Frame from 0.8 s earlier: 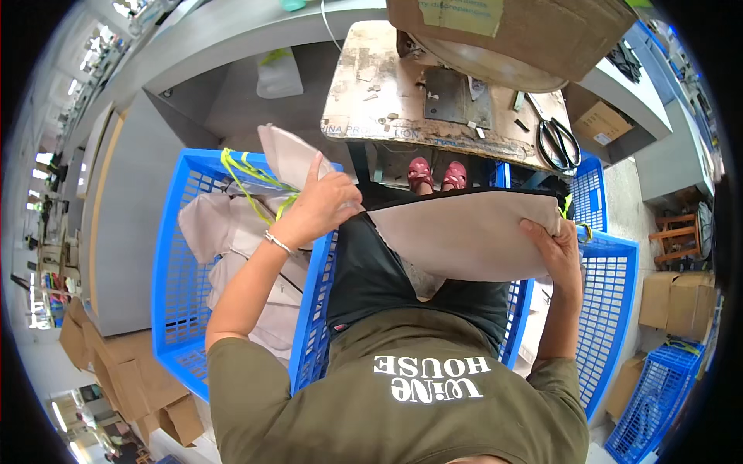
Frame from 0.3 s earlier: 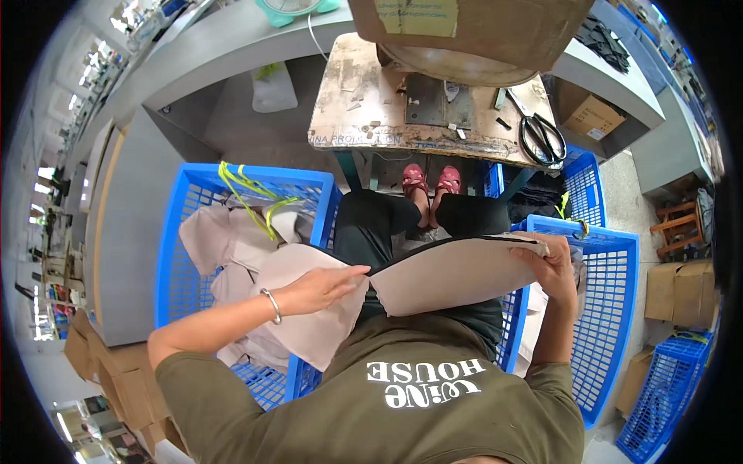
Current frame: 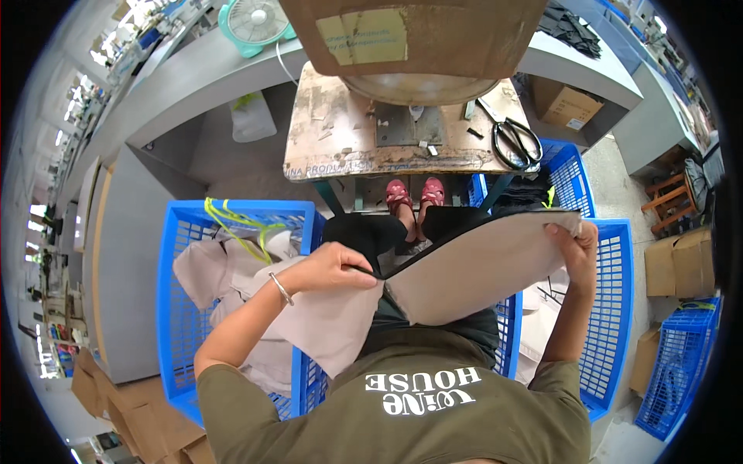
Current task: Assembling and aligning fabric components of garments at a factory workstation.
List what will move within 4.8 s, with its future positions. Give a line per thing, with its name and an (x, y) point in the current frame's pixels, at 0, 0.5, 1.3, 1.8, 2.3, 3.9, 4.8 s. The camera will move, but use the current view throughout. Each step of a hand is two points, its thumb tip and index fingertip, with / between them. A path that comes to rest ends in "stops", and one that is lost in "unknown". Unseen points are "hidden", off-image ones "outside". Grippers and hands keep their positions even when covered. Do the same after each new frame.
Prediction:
chain of beige fabric panels joined by black trim: (412, 288) (424, 194) (448, 174) (354, 235) (319, 237) (435, 177) (303, 243)
left hand: (369, 279)/(366, 271) (401, 140)/(394, 139) (380, 114)/(378, 106) (474, 195)/(459, 196) (448, 224)/(445, 192) (403, 127)/(408, 121) (502, 235)/(506, 232)
right hand: (548, 228)/(542, 221) (561, 157)/(555, 157) (584, 152)/(579, 148) (591, 238)/(589, 229) (442, 225)/(437, 212) (497, 131)/(499, 123) (400, 251)/(390, 231)

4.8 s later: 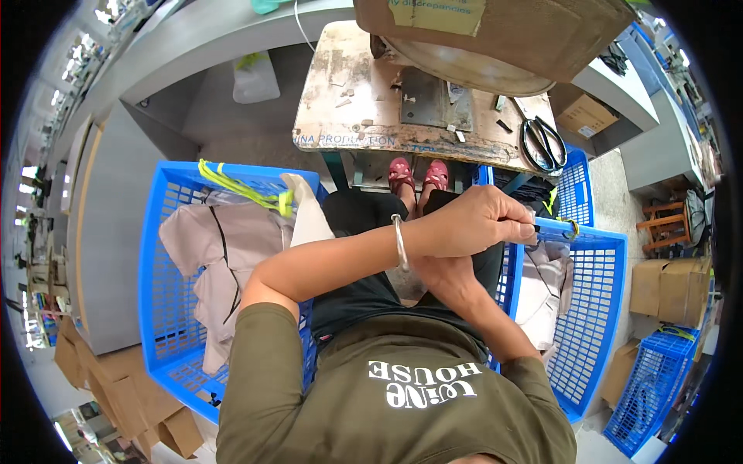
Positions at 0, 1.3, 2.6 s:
chain of beige fabric panels joined by black trim: (311, 220) (435, 165) (432, 256)
left hand: (528, 239)/(529, 235) (434, 108)/(435, 111) (454, 208)/(461, 160)
right hand: (413, 238)/(406, 215) (516, 120)/(519, 117) (455, 210)/(456, 193)

